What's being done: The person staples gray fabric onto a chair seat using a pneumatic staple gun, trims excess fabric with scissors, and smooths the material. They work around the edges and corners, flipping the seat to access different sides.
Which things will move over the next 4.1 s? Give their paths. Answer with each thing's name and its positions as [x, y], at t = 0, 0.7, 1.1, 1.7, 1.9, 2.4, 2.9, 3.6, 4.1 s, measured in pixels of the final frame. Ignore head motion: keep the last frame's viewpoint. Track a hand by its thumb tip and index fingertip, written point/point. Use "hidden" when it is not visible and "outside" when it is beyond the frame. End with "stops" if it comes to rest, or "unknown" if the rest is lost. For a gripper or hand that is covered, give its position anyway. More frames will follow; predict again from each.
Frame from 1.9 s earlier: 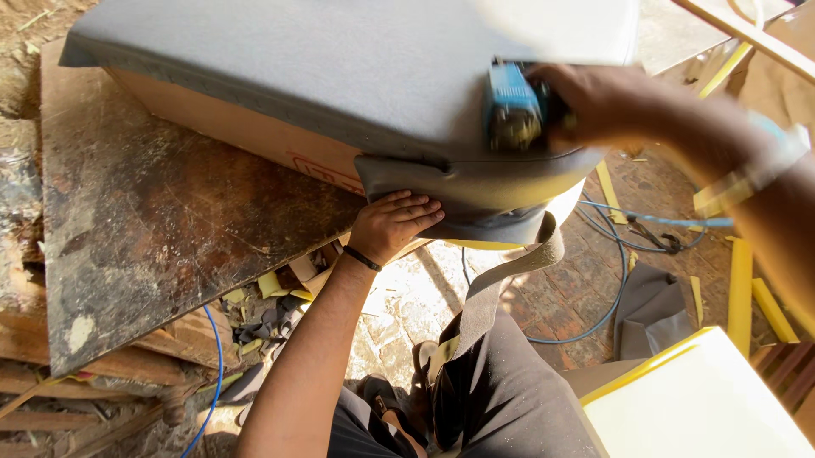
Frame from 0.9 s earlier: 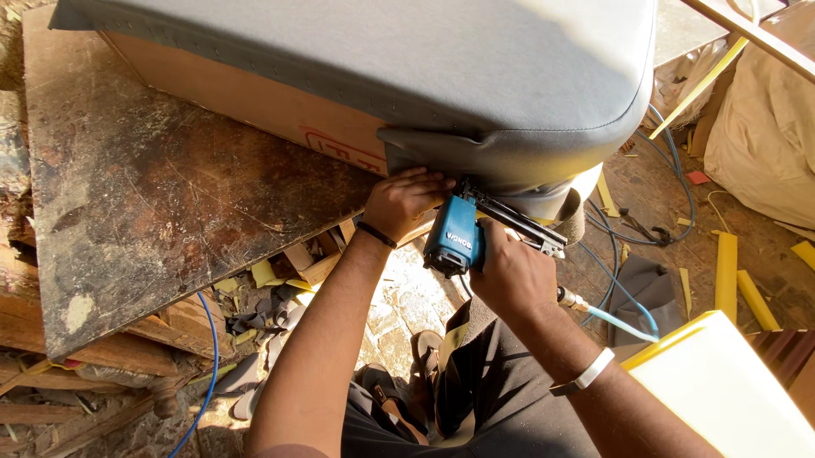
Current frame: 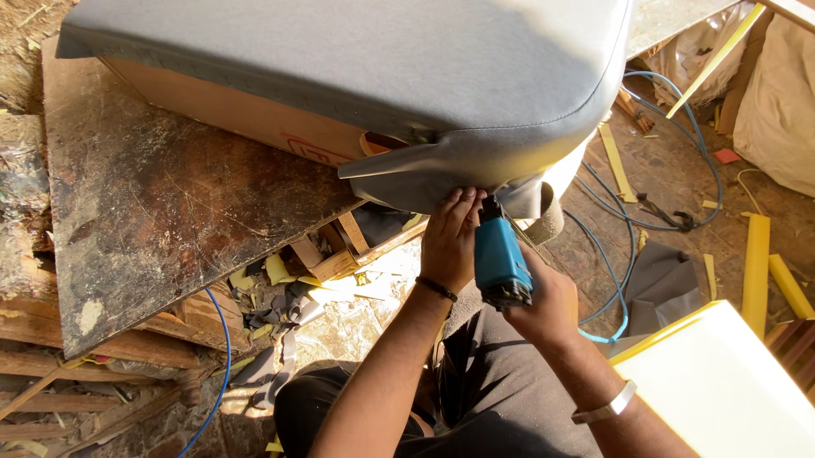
blue pneumatic staple gun: [503, 257] [475, 241] [506, 253] [546, 246] [562, 244] [519, 245] [540, 239] [595, 132] [568, 85]
long gray fabric offcut: [401, 181] [398, 180] [399, 185] [399, 184] [399, 188] [392, 188] [399, 189] [405, 183] [396, 164]
left hand: [477, 219]/[479, 196] [478, 230]/[469, 212] [496, 229]/[486, 203] [478, 237]/[504, 192] [488, 229]/[520, 184] [486, 230]/[491, 209] [487, 233]/[521, 197] [484, 251]/[499, 212] [386, 161]/[365, 144]
right hand: [500, 290]/[511, 237] [488, 270]/[492, 226] [515, 283]/[521, 234] [531, 275]/[545, 250] [542, 272]/[556, 264] [533, 273]/[537, 223] [555, 267]/[559, 220] [611, 165]/[614, 94] [445, 146]/[451, 69]

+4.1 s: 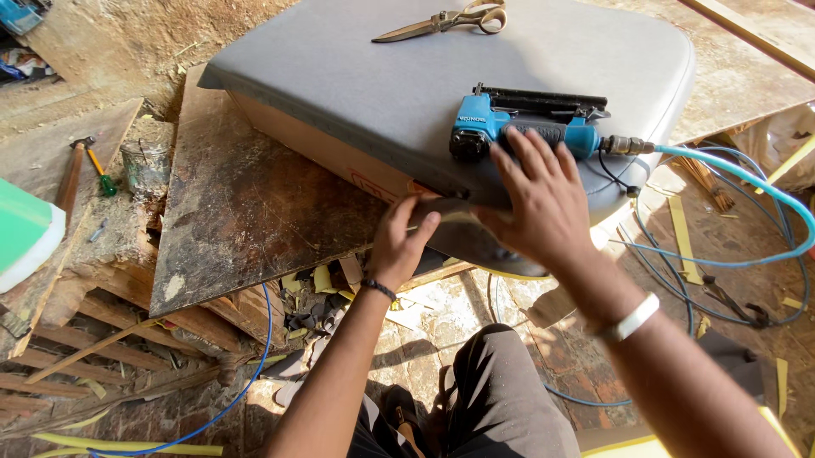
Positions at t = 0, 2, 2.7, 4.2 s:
large metal scissors: [443, 22] [526, 73] [637, 366] [660, 314]
long gray fabric offcut: [439, 214] [575, 273] [564, 316] [564, 316]
left hand: [430, 212]/[416, 193] [565, 306]/[552, 302] [531, 255]/[534, 258] [538, 258]/[540, 268]
right hand: [480, 210]/[493, 148] [534, 104]/[548, 76] [634, 423]/[659, 443] [694, 373]/[729, 378]

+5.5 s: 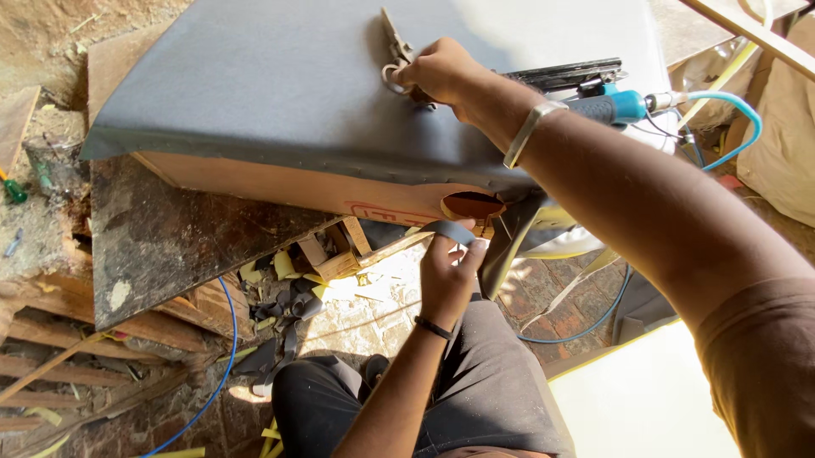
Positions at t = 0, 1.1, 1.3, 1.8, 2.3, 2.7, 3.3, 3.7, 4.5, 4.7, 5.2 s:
blue pneumatic staple gun: [579, 95] [579, 95] [579, 95] [579, 95] [579, 95] [579, 95] [542, 120] [572, 267] [543, 264] [554, 274] [555, 295]
large metal scissors: [402, 56] [392, 70] stops
long gray fabric offcut: [507, 242] [519, 232] [528, 219] [541, 208] [521, 212] [514, 222] [503, 223] [492, 230] [486, 233] [477, 225] [461, 206]
left hand: [479, 245]/[471, 229] [497, 228]/[487, 217] [523, 218]/[512, 220] [534, 213]/[515, 237] [530, 208]/[507, 194] [514, 210]/[489, 208] [500, 198]/[478, 195] [510, 197]/[480, 197] [507, 192]/[479, 196] [484, 210]/[459, 191] [483, 213]/[468, 217]
right hand: [393, 72]/[398, 74] [550, 190]/[545, 179] [551, 191]/[547, 180] [549, 192]/[547, 181] [538, 211]/[538, 192] [532, 210]/[539, 198] [559, 144]/[547, 75] [596, 282]/[563, 227] [567, 281]/[552, 238] [576, 298]/[556, 249] [577, 318]/[557, 267]

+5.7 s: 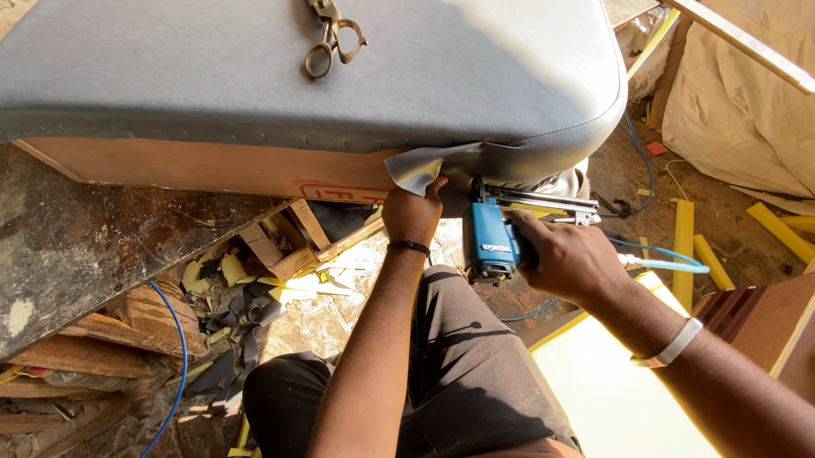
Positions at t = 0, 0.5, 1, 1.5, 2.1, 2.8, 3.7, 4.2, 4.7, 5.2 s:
blue pneumatic staple gun: [502, 234] [517, 237] [531, 285] [594, 173] [458, 19] [472, 49] stops
large metal scissors: [331, 22] [331, 22] [331, 22] [331, 22] [331, 22] [331, 22] [338, 78] [539, 195] [663, 235] [618, 210]
long gray fabric offcut: [420, 169] [420, 170] [428, 176] [425, 169] [370, 195] [362, 222] stops
left hand: [442, 177]/[427, 187] [442, 180]/[425, 194] [475, 194]/[451, 180] [456, 165]/[446, 161] [401, 189]/[410, 192] [314, 279]/[323, 277] [342, 306]/[352, 298] [480, 296]/[475, 270] [523, 245]/[528, 254] [522, 252]/[530, 267]
right hand: [528, 247]/[513, 213] [543, 251]/[515, 210] [538, 305]/[534, 254] [592, 201]/[604, 133] [465, 74]/[456, 0] [295, 102]/[295, 69] [391, 131]/[389, 93] [566, 248]/[579, 240] [714, 281]/[707, 260] [670, 237]/[675, 218]

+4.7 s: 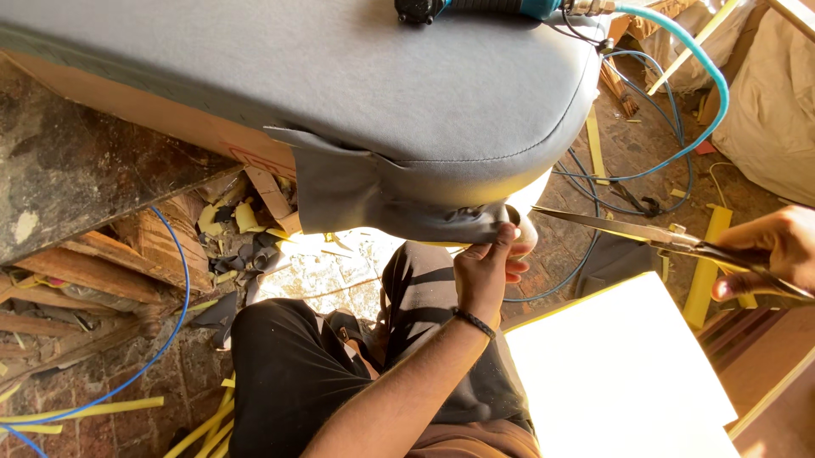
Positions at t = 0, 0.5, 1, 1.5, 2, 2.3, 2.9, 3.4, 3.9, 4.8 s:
large metal scissors: [672, 239] [628, 206] [591, 219] [598, 229] [540, 246] [489, 252] [428, 280] [430, 276] [431, 270] [422, 274]
long gray fabric offcut: [341, 188] [339, 187] [337, 184] [339, 183] [339, 182] [337, 179] [352, 166] [346, 169] [339, 172] [340, 173]
left hand: [510, 228]/[517, 239] [508, 235]/[514, 252] [504, 252]/[504, 281] [492, 259]/[488, 286] [494, 279]/[476, 312] [492, 292]/[475, 315] [367, 196]/[363, 186] [355, 192]/[330, 177] [337, 187]/[331, 184] [335, 192]/[328, 189]
right hand: [718, 296]/[717, 273] [678, 242]/[689, 223] [629, 259]/[656, 242] [637, 277]/[658, 264] [546, 288]/[577, 286] [492, 297]/[515, 300] [415, 336]/[425, 349] [408, 332]/[417, 344] [407, 327]/[418, 335] [400, 326]/[414, 334]

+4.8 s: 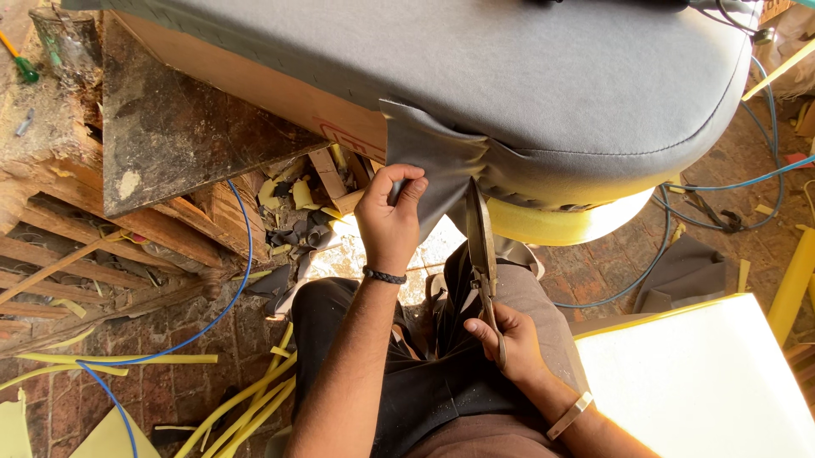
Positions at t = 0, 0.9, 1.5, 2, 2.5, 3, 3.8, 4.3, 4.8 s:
large metal scissors: [484, 270] [481, 251] [487, 244] [496, 256] [516, 263] [535, 254] [524, 279] [381, 269] [241, 296]
long gray fabric offcut: [430, 159] [426, 173] [431, 191] [427, 202] [433, 209] [438, 203] [366, 231] outside hidden
left hand: [425, 179]/[418, 174] [429, 206]/[424, 201] [427, 232]/[424, 230] [431, 250]/[425, 248] [439, 260]/[433, 257] [452, 258]/[448, 256] [366, 266]/[365, 263] [34, 386]/outside [257, 297]/[252, 284]
right hand: [468, 323]/[481, 332] [461, 306]/[475, 314] [467, 303]/[479, 309] [484, 312]/[493, 323] [517, 329]/[531, 338] [544, 315]/[552, 324] [524, 334]/[541, 342] [393, 319]/[411, 321] [289, 347]/[294, 340]

